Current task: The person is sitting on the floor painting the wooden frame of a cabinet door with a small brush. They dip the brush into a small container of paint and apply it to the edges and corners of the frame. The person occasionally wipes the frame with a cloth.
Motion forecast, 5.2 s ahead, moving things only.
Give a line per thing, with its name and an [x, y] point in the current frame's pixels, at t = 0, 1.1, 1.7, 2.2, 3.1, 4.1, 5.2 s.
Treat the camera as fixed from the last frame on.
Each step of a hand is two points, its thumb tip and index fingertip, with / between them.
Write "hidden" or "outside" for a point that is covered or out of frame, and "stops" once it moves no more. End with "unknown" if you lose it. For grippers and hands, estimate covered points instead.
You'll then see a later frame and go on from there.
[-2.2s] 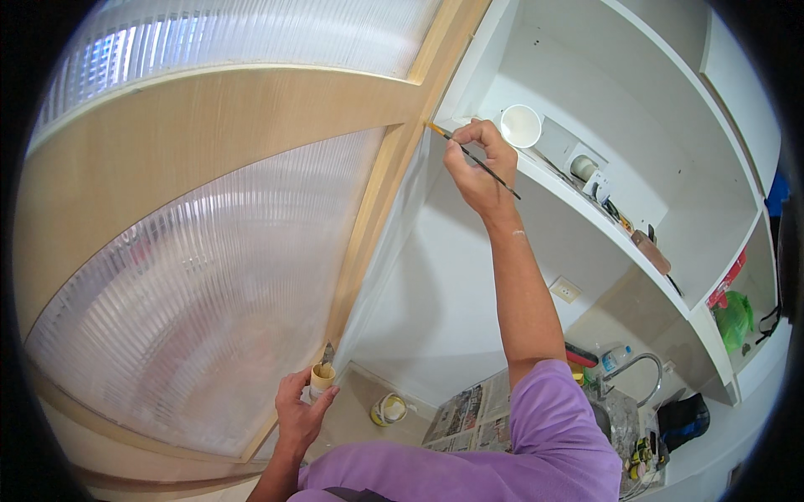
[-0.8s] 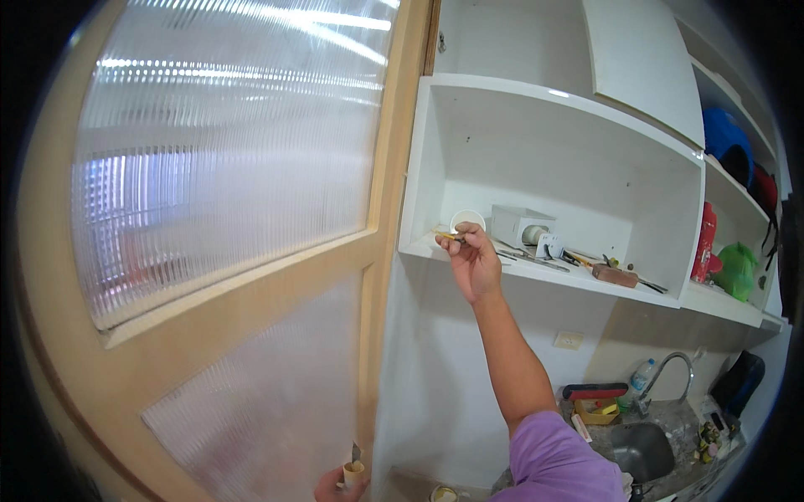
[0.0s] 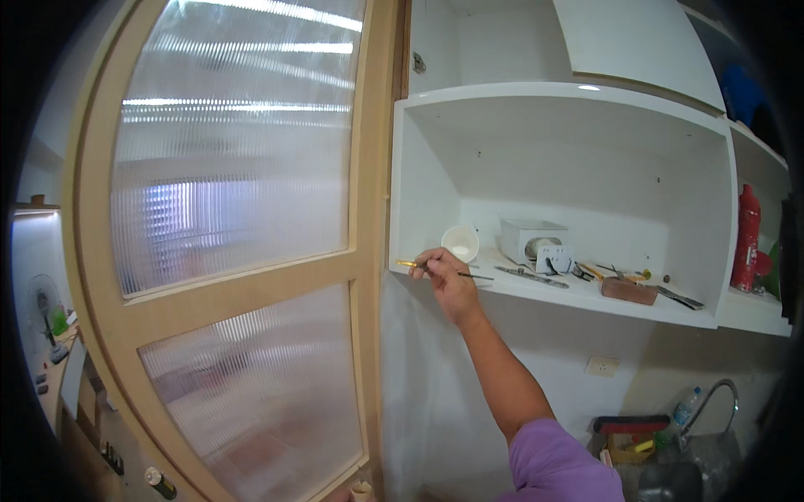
thin black paintbrush: [442, 270] [413, 92] [413, 112] [414, 90] [434, 68] [427, 77] [417, 100]
left hand: [372, 499]/[359, 491] [360, 487]/[358, 475] [354, 489]/[355, 477] [359, 490]/[363, 483] [367, 496]/[371, 482] [364, 500]/[366, 486] [361, 499]/[363, 487]
right hand: [433, 261]/[418, 260] [394, 94]/[418, 80] [393, 106]/[416, 87] [394, 92]/[421, 69] [410, 68]/[439, 55] [402, 76]/[431, 67] [396, 102]/[423, 78]

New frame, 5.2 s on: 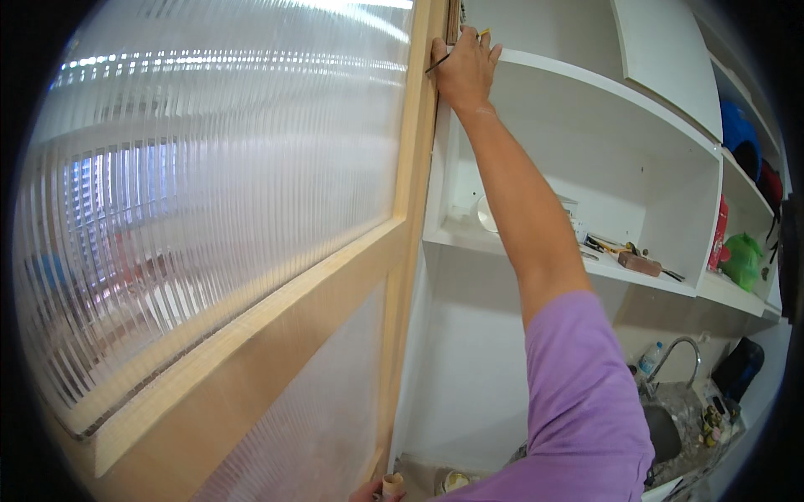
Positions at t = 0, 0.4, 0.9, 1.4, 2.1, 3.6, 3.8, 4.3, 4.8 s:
thin black paintbrush: [456, 51] [459, 50] [462, 71] [458, 71] [460, 58] [461, 62] [456, 83] [462, 69] [458, 91]
right hand: [434, 47]/[467, 30] [436, 47]/[474, 30] [432, 56]/[475, 41] [432, 59]/[472, 44] [436, 47]/[473, 32] [431, 57]/[471, 40] [433, 70]/[470, 52] [435, 62]/[476, 46] [430, 75]/[472, 58]

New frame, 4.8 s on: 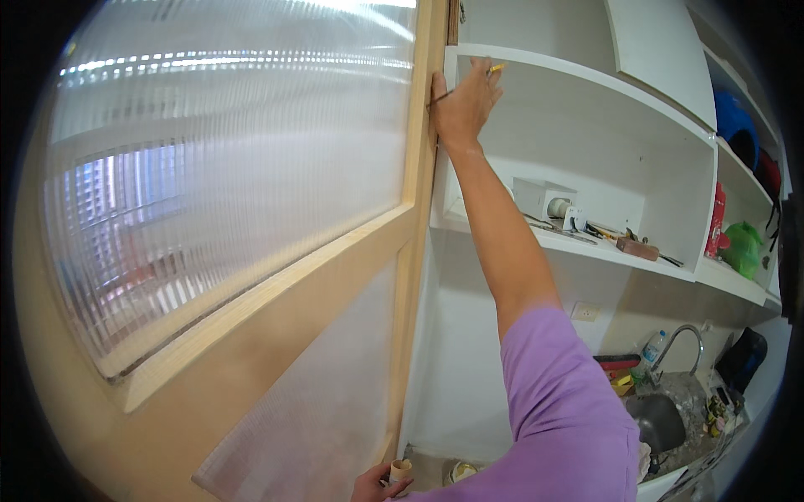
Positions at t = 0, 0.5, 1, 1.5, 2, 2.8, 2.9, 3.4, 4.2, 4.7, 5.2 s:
thin black paintbrush: [464, 87] [466, 68] [466, 67] [471, 86] [474, 30] [464, 69] [479, 68] [476, 62] [463, 69] [461, 68] [471, 94]
right hand: [437, 71]/[476, 55] [440, 60]/[479, 45] [442, 59]/[480, 43] [438, 69]/[480, 53] [452, 23]/[486, 8] [440, 67]/[469, 34] [444, 68]/[475, 34] [441, 69]/[466, 39] [437, 73]/[458, 41] [435, 74]/[454, 42] [451, 97]/[469, 58]

